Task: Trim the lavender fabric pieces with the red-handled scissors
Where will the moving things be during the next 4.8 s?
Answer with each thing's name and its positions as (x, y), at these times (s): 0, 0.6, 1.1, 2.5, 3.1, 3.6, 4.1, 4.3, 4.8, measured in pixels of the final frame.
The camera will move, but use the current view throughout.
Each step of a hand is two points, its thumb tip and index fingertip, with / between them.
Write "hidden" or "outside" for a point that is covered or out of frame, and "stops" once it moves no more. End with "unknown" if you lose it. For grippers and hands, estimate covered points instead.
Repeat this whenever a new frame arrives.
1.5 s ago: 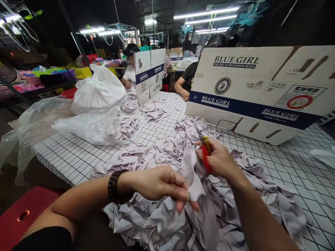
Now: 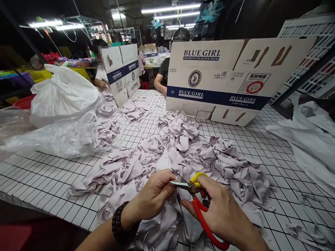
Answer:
red and yellow handled scissors: (198, 197) (197, 198) (196, 200) (182, 176) (182, 152) (186, 213) (184, 176) (181, 175) (194, 183)
lavender fabric piece: (172, 202) (169, 205) (169, 205) (155, 170) (182, 182) (166, 179) (165, 178) (164, 178) (172, 180)
left hand: (177, 182)/(175, 193) (175, 183)/(176, 195) (175, 183)/(179, 197) (129, 172)/(132, 179) (198, 171)/(198, 174) (175, 179)/(182, 180) (167, 182)/(173, 192) (164, 181)/(171, 184) (163, 178)/(170, 184)
right hand: (183, 199)/(198, 198) (185, 200)/(198, 202) (186, 201)/(206, 206) (168, 173)/(177, 175) (182, 157)/(184, 157) (185, 215)/(186, 218) (169, 173)/(174, 174) (171, 173)/(171, 170) (179, 188)/(185, 184)

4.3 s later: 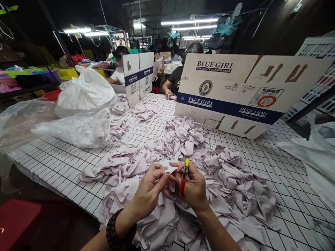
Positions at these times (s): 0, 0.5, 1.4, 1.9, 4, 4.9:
red and yellow handled scissors: (184, 175) (196, 184) (192, 196) (193, 197) (184, 147) (209, 202)
lavender fabric piece: (168, 174) (175, 177) (170, 200) (170, 201) (174, 173) (186, 208)
left hand: (169, 175)/(174, 181) (168, 173)/(173, 180) (171, 182)/(173, 190) (170, 182)/(176, 194) (158, 172)/(160, 175) (188, 189)/(190, 196)
right hand: (174, 172)/(175, 168) (181, 185)/(187, 184) (181, 197)/(194, 197) (182, 199)/(198, 202) (171, 146)/(177, 151) (190, 199)/(198, 201)

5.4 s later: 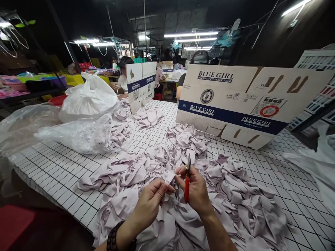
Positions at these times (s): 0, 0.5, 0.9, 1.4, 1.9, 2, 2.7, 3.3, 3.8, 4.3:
red and yellow handled scissors: (187, 181) (190, 191) (198, 200) (195, 202) (195, 206) (195, 206) (197, 192) (176, 156) (262, 95) (235, 150)
lavender fabric piece: (171, 187) (172, 194) (177, 201) (174, 204) (174, 206) (174, 206) (182, 208) (155, 165) (165, 126) (205, 193)
left hand: (168, 183)/(173, 190) (171, 176)/(177, 185) (175, 182)/(178, 193) (175, 186)/(174, 196) (174, 186)/(175, 199) (174, 186)/(176, 198) (169, 200)/(177, 213) (123, 147)/(131, 154) (89, 75)/(116, 78) unknown
right hand: (173, 176)/(178, 175) (176, 186)/(182, 188) (189, 204)/(202, 204) (187, 202)/(198, 204) (187, 205)/(204, 211) (186, 205)/(204, 211) (181, 188)/(188, 191) (170, 159)/(172, 156) (228, 104)/(232, 105) (218, 152)/(224, 150)

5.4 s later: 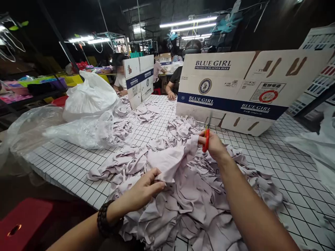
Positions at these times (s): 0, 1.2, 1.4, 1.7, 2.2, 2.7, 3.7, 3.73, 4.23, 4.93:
red and yellow handled scissors: (206, 135) (212, 166) (204, 169) (197, 176) (196, 178) (201, 193) (201, 196) (201, 196) (200, 197) (186, 192)
lavender fabric piece: (172, 160) (188, 178) (185, 183) (178, 183) (175, 184) (177, 191) (177, 194) (177, 194) (176, 196) (175, 189)
left hand: (163, 182)/(163, 183) (192, 167)/(200, 175) (190, 170)/(196, 178) (179, 168)/(186, 177) (175, 169)/(182, 176) (176, 175)/(178, 183) (178, 177)/(177, 189) (178, 177)/(177, 189) (179, 178)/(181, 189) (172, 170)/(174, 180)
right hand: (196, 137)/(202, 135) (192, 168)/(200, 165) (188, 170)/(191, 168) (185, 171)/(189, 171) (180, 176)/(183, 176) (191, 202)/(205, 198) (190, 195)/(209, 201) (190, 195)/(209, 201) (189, 197)/(210, 203) (180, 196)/(184, 186)

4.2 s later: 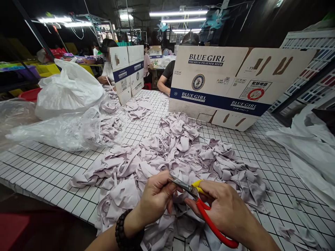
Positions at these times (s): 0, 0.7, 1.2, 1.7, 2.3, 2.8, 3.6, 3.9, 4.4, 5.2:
red and yellow handled scissors: (199, 199) (183, 193) (215, 176) (212, 175) (184, 147) (192, 149) (205, 163) (205, 161) (219, 154) (191, 165)
lavender fabric piece: (176, 202) (173, 193) (177, 189) (150, 100) hidden hidden hidden hidden hidden hidden
lavender fabric piece: hidden hidden hidden hidden (171, 151) (180, 168) (192, 183) (194, 183) (209, 178) (174, 181)
left hand: (178, 183)/(180, 193) (170, 174)/(172, 183) (182, 184)/(183, 178) (158, 115)/(154, 115) (165, 144)/(165, 144) (182, 151)/(177, 155) (192, 183)/(188, 170) (193, 184)/(187, 161) (212, 185)/(196, 182) (178, 171)/(175, 178)
right hand: (187, 199)/(210, 205) (177, 199)/(181, 187) (194, 177)/(197, 182) (197, 174)/(200, 182) (175, 152)/(180, 147) (181, 156)/(182, 150) (199, 179)/(202, 173) (203, 180)/(205, 172) (216, 170)/(210, 165) (174, 174)/(179, 168)

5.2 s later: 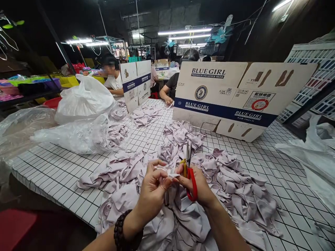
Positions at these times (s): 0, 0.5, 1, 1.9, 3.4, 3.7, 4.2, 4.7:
red and yellow handled scissors: (189, 172) (201, 192) (196, 197) (196, 200) (207, 215) (175, 187) (202, 204) (181, 219)
lavender fabric piece: (172, 187) (174, 193) (176, 200) (174, 203) (142, 210) (146, 204) (147, 170) (152, 184)
left hand: (174, 176)/(172, 183) (173, 174)/(175, 181) (174, 181)/(177, 188) (174, 181)/(173, 194) (123, 168)/(119, 176) (126, 166)/(122, 175) (174, 117)/(168, 125) (167, 207)/(169, 229)
right hand: (172, 179)/(178, 175) (185, 197)/(196, 191) (188, 199)/(195, 195) (185, 198)/(203, 205) (196, 221)/(193, 213) (170, 189)/(172, 187) (178, 204)/(179, 207) (160, 223)/(165, 226)

